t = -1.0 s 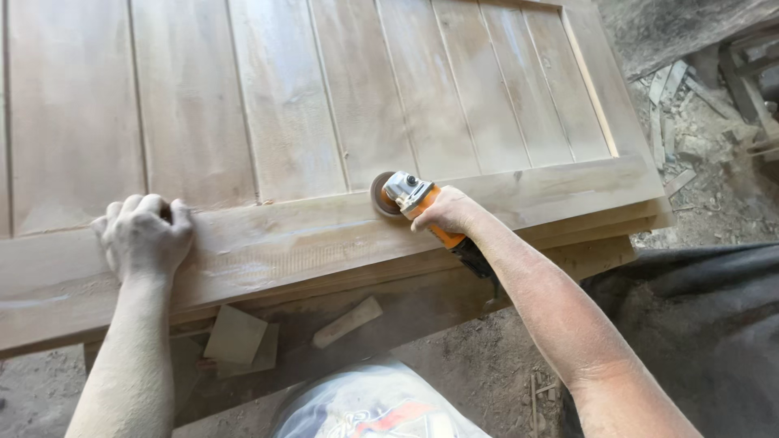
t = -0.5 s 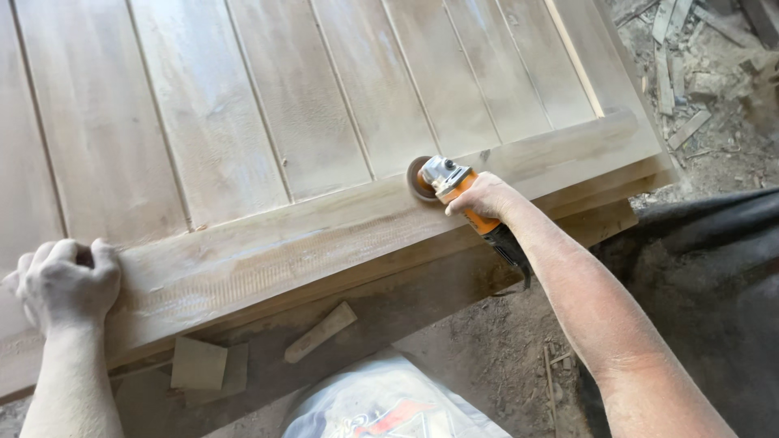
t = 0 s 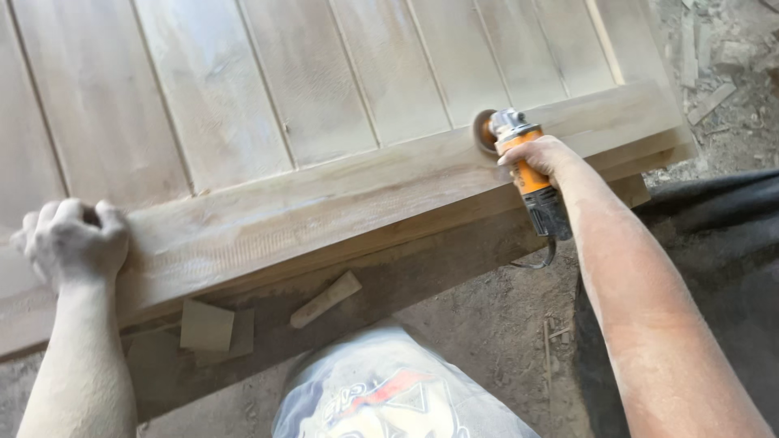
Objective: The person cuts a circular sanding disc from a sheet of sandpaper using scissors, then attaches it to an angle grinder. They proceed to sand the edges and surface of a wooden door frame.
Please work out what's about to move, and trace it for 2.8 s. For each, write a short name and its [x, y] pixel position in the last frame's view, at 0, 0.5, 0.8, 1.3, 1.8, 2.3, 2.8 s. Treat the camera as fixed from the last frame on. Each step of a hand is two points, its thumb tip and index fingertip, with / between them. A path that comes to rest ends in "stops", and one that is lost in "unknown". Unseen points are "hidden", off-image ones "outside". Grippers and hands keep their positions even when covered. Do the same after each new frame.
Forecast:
orange and black angle grinder: [525, 162] [334, 195] [269, 215] [403, 183] [511, 157] [587, 135] [512, 152]
left hand: [94, 222]/[95, 232] [98, 211]/[98, 227] [93, 211]/[93, 223] [103, 211]/[103, 227] [101, 216]/[104, 228] [100, 219]/[104, 234] [103, 210]/[101, 229]
right hand: [500, 164]/[504, 159] [322, 219]/[337, 198] [261, 244]/[281, 220] [390, 206]/[404, 191] [494, 169]/[504, 160] [569, 142]/[572, 138] [497, 161]/[504, 151]

